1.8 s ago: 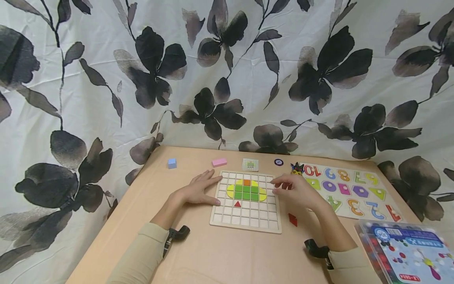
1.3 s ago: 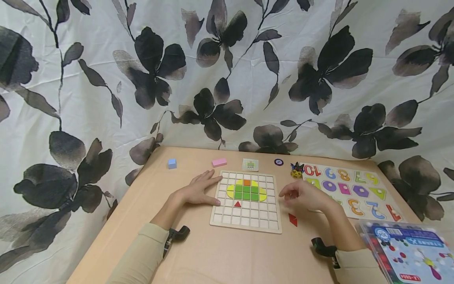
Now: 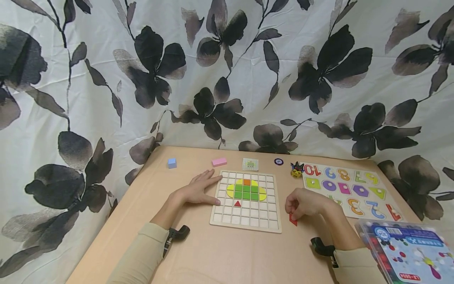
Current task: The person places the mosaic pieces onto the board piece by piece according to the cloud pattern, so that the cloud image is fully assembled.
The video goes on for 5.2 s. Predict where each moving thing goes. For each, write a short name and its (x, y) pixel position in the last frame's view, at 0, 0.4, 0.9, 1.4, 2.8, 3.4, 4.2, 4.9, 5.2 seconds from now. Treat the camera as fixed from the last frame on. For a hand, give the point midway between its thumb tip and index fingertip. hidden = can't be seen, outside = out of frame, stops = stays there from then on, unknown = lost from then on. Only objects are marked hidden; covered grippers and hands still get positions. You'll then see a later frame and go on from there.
red triangle mosaic piece: (291, 216) (291, 216) (290, 216) (284, 209) (250, 194) (245, 203) stops
right hand: (289, 218) (289, 218) (289, 217) (284, 209) (250, 195) (244, 204) stops

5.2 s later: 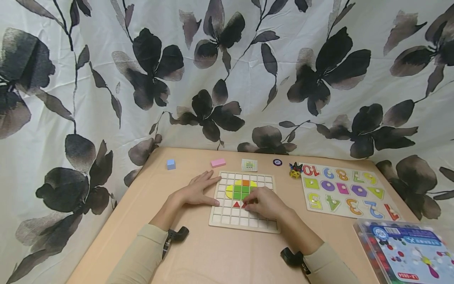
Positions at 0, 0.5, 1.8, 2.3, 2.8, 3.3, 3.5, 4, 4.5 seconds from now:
red triangle mosaic piece: (293, 222) (293, 222) (293, 222) (293, 222) (293, 222) (293, 222) (291, 220) (288, 216) (284, 212)
right hand: (242, 207) (252, 195) (288, 215) (290, 222) (290, 225) (289, 225) (289, 224) (287, 218) (285, 213)

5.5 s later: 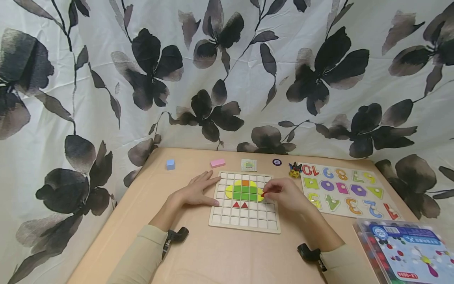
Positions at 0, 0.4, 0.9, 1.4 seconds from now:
red triangle mosaic piece: (262, 194) (259, 195) (253, 202) (253, 206)
right hand: (263, 195) (257, 196) (252, 204) (251, 207)

